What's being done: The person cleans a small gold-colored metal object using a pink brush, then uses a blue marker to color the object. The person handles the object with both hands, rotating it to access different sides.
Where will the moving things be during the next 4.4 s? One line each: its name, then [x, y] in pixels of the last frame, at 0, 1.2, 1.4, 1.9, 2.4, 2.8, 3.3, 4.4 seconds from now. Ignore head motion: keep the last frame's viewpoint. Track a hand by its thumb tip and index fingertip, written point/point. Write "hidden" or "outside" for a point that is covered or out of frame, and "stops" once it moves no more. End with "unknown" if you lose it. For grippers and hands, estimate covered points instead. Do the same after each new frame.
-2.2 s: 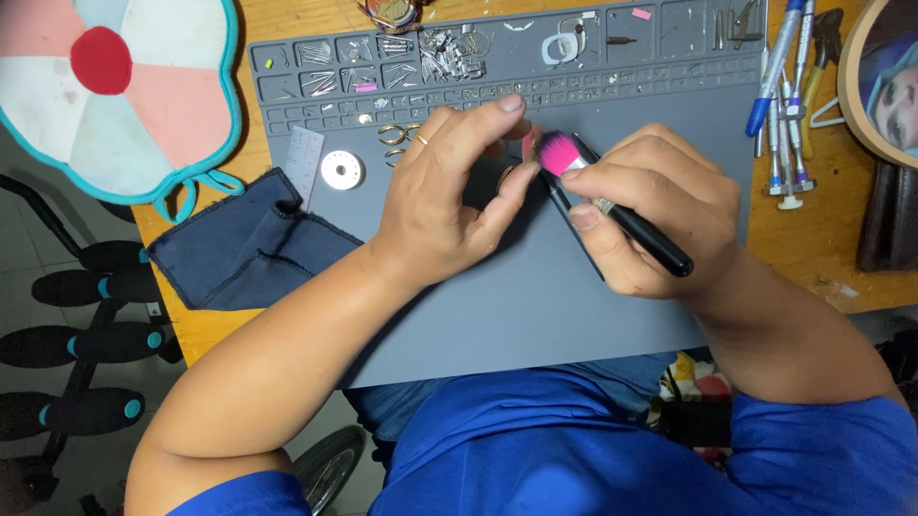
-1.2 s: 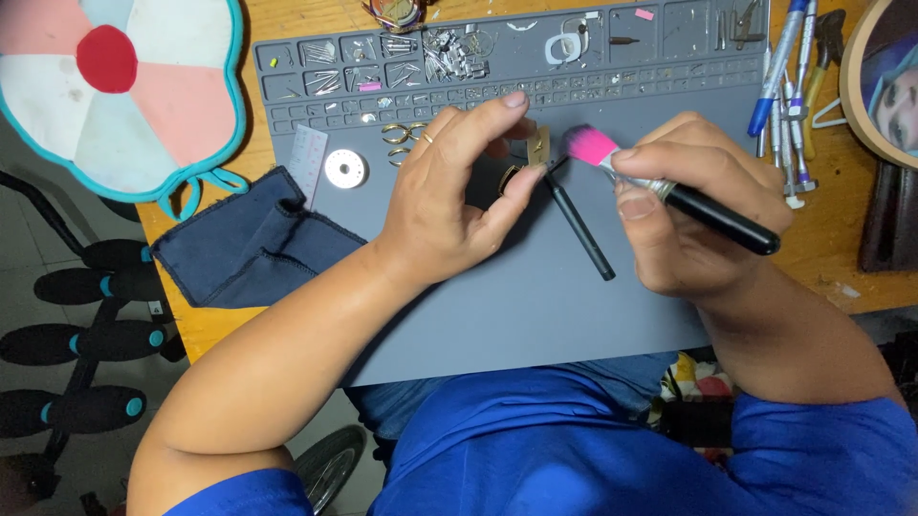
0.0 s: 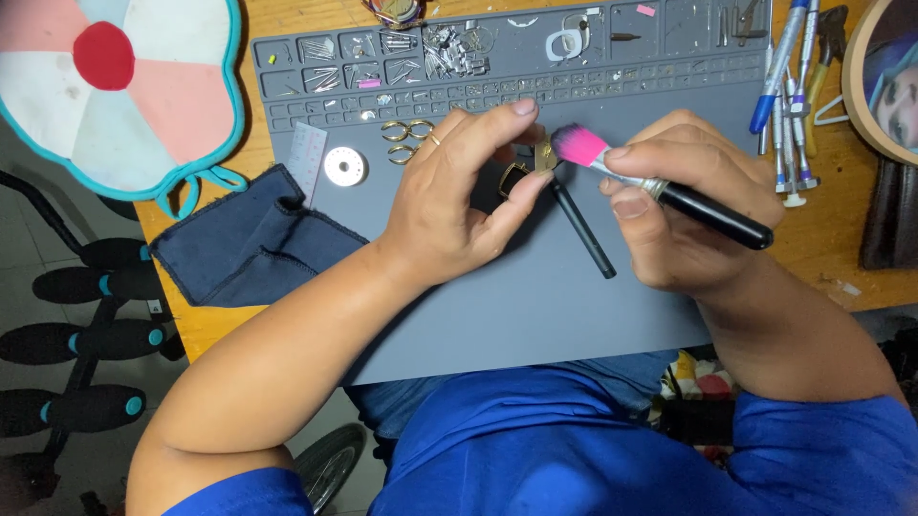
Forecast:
pink-bristled brush with black handle: [663, 191] [650, 203] [683, 188] [668, 197] [655, 201] [673, 185] [677, 181] [638, 156]
right hand: [623, 180]/[615, 161] [606, 188]/[597, 175] [638, 174]/[630, 159] [626, 182]/[616, 169] [611, 187]/[603, 174] [628, 169]/[623, 154] [638, 169]/[628, 150] [600, 177]/[609, 146]

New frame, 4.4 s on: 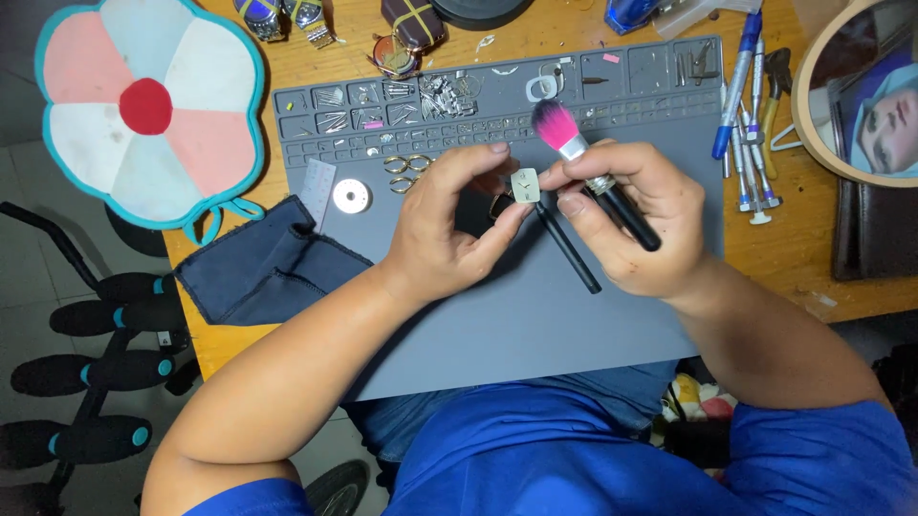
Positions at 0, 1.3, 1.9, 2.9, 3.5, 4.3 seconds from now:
pink-bristled brush with black handle: [597, 178] [641, 158] [613, 176] [629, 194] [588, 133] [604, 129]
small square watch dial with movement: [525, 185] [523, 180] [518, 180] [520, 186] [509, 178] [557, 183]
left hand: [523, 204]/[502, 154] [525, 209]/[526, 158] [521, 204]/[523, 160] [521, 207]/[530, 170] [509, 186]/[502, 150] [532, 222]/[527, 154]
right hand: [567, 197]/[572, 170] [619, 163]/[600, 146] [585, 183]/[566, 171] [597, 201]/[585, 181] [633, 158]/[578, 114] [557, 198]/[569, 133]

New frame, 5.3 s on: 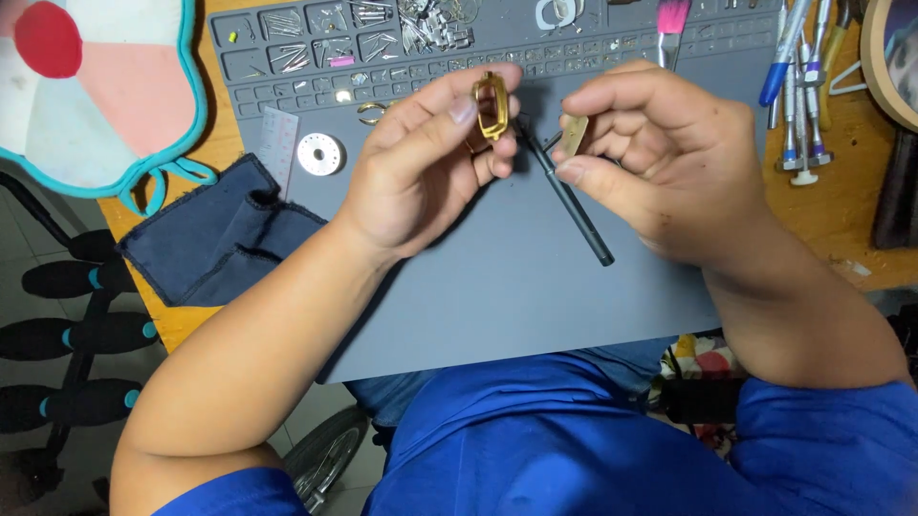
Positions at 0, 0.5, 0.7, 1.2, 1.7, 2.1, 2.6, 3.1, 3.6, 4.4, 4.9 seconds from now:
pink-bristled brush with black handle: [667, 64] [667, 64] [667, 64] [655, 59] [657, 134] [695, 131] [716, 100] [671, 153] [654, 138] [690, 142] [696, 121]
small square watch dial with movement: [572, 136] [509, 195] stops
gold watch case: [491, 107] [419, 73] [432, 73] [464, 91] [507, 93] [537, 129] [525, 116] [525, 131] [525, 131] [515, 123] [512, 112]
left hand: [468, 111]/[512, 73] [393, 67]/[440, 34] [412, 76]/[447, 38] [440, 90]/[489, 50] [493, 114]/[516, 46] [530, 149]/[538, 78] [514, 135]/[527, 73] [520, 144]/[534, 81] [517, 146]/[532, 88] [508, 133]/[522, 75] [505, 129]/[521, 64]
right hand: [555, 169]/[568, 106] [519, 208]/[493, 180] [532, 204]/[499, 176] [658, 79]/[640, 52] [628, 125]/[644, 86] [658, 92]/[647, 76] [685, 62]/[667, 50] [638, 112]/[622, 92] [625, 110]/[616, 96] [643, 110]/[637, 86] [652, 87]/[645, 71]

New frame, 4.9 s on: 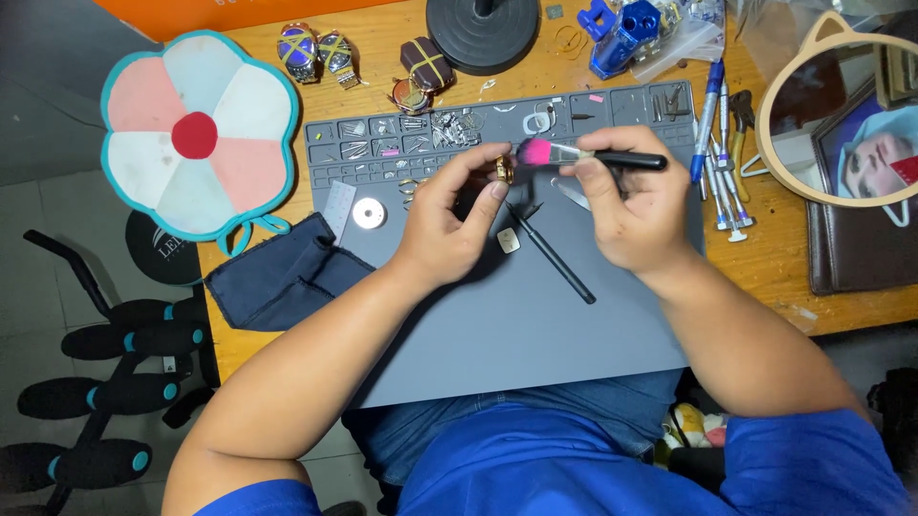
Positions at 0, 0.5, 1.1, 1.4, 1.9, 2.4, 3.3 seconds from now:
pink-bristled brush with black handle: [591, 156] [578, 173] [571, 173] [574, 183] [584, 185] [598, 178] [588, 184]
left hand: [500, 182]/[509, 144] [501, 185]/[511, 148] [496, 183]/[506, 147] [489, 181]/[505, 150] [496, 186]/[511, 148] [509, 196]/[519, 161] [499, 189]/[516, 152]
right hand: [586, 154]/[581, 146] [569, 168]/[566, 163] [564, 170]/[561, 161] [562, 182]/[560, 169] [578, 180]/[571, 173] [597, 172]/[589, 172] [577, 179]/[573, 181]

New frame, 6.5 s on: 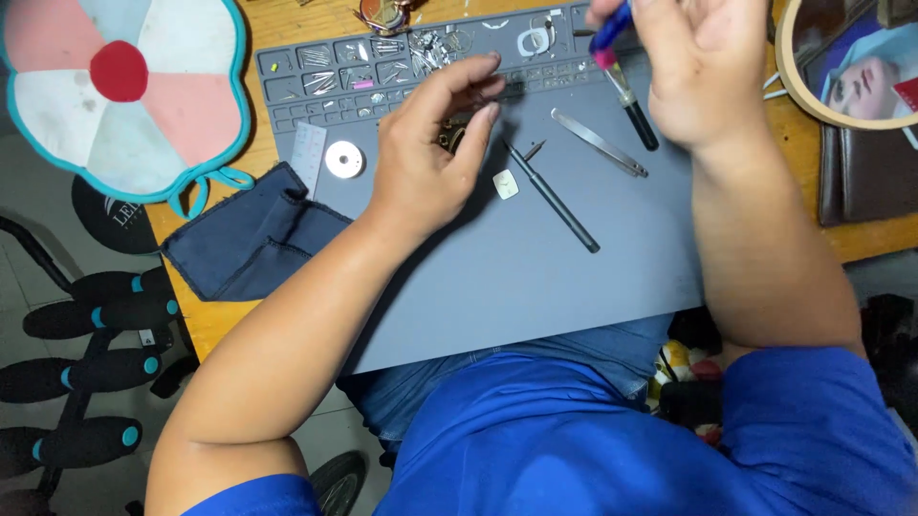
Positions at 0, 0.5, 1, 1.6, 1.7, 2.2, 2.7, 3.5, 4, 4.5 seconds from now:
small clear watch glass: hidden [506, 94] [511, 107] [531, 119] [532, 121] [516, 108] [519, 109] stops
blue and silver marker: [631, 7] outside [698, 41] [598, 77] [598, 78] [637, 126] [631, 133] [634, 130] [641, 133] [641, 136]
dark blue marker cap: [610, 30] [590, 35] [571, 39] stops
left hand: [486, 106]/[494, 71] [506, 116]/[506, 72] [517, 123]/[510, 85] [535, 134]/[531, 98] [536, 136]/[532, 99] [519, 123]/[514, 83] stops
right hand: outside/[606, 19] outside/[605, 2] [627, 34]/[634, 19] [541, 135]/[567, 63] [542, 132]/[570, 61] [587, 132]/[583, 106] [581, 145]/[579, 113] [580, 140]/[578, 108] [584, 143]/[581, 115] [581, 147]/[578, 121]

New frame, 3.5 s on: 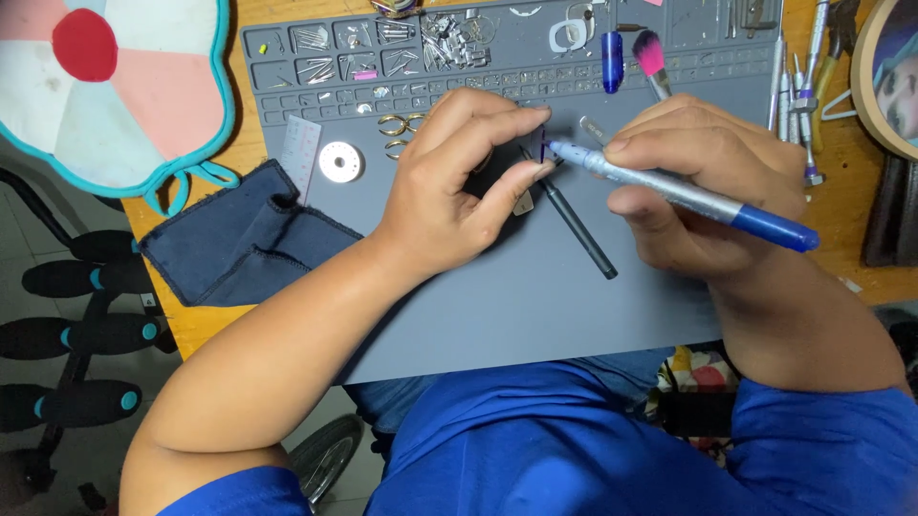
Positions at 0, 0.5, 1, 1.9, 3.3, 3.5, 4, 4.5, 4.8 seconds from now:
blue and silver marker: [680, 195] [688, 199] [688, 203] [691, 189] [694, 197] [697, 200] [717, 199] [702, 210] [704, 213]
left hand: [543, 162]/[541, 114] [544, 162]/[543, 114] [543, 165]/[541, 116] [547, 167]/[546, 119] [547, 165]/[543, 117] [550, 169]/[543, 120] [559, 182]/[541, 137] [558, 182]/[542, 145] [561, 182]/[542, 150]
right hand: [611, 201]/[613, 154] [616, 205]/[615, 161] [612, 209]/[610, 168] [617, 198]/[623, 149] [620, 207]/[618, 161] [622, 205]/[622, 162] [649, 205]/[638, 157] [626, 218]/[624, 171] [630, 215]/[625, 173]

